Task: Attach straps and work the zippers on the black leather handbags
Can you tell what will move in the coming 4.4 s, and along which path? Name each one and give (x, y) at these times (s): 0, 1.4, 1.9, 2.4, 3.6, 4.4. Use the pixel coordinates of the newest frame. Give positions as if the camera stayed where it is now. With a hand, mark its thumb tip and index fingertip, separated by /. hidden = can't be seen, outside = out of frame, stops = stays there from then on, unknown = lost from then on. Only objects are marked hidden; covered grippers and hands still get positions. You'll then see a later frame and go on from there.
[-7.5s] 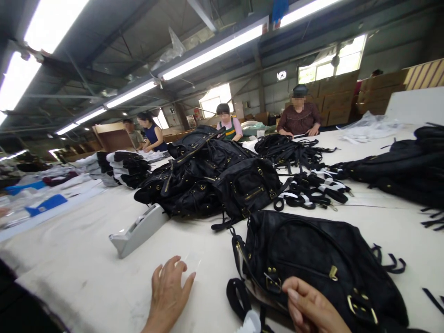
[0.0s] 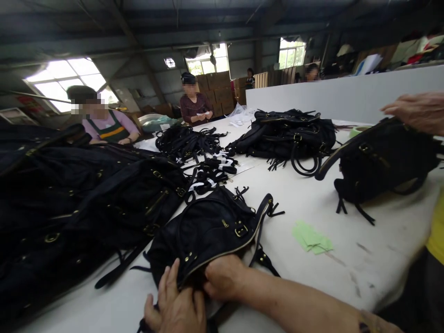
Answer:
black leather handbag: (205, 245) (207, 246) (211, 248) (210, 250) (212, 246) (212, 239)
right hand: (199, 282)/(196, 269) (195, 287)/(194, 290) (203, 288)/(204, 293) (204, 292)/(207, 295) (205, 289)/(199, 288) (204, 281)/(197, 282)

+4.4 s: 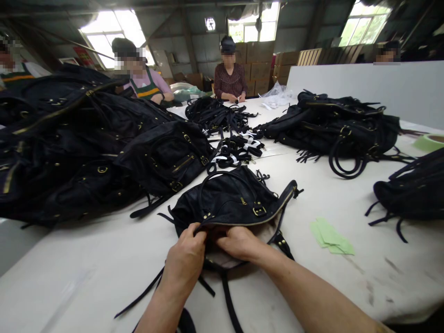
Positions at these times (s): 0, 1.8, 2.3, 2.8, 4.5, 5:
right hand: (216, 240)/(209, 238) (205, 261)/(202, 269) unknown

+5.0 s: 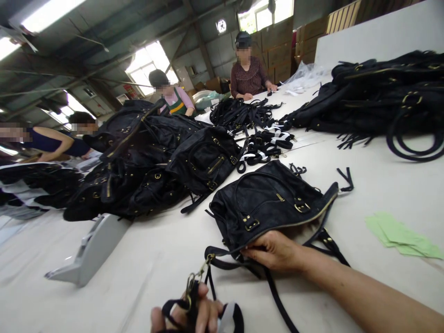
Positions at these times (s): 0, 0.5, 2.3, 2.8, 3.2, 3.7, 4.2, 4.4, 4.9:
bundled black shoulder strap: hidden (230, 290) hidden hidden (205, 287) (227, 284) stops
thin plastic loop fastener: hidden (239, 258) hidden hidden hidden (248, 244) (249, 246) stops

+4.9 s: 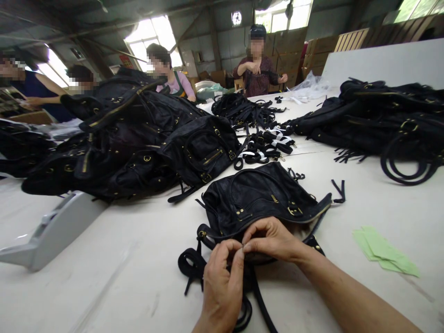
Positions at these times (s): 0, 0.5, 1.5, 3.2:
black leather handbag: (260, 205) (258, 204) (263, 207) (239, 225)
bundled black shoulder strap: (212, 285) (211, 282) (234, 298) (236, 265)
left hand: (240, 249)/(242, 255) (237, 250)/(239, 255) (232, 223)/(233, 225) (199, 241)/(202, 232)
right hand: (242, 250)/(243, 247) (243, 246)/(244, 250) (237, 274)/(238, 263) unknown

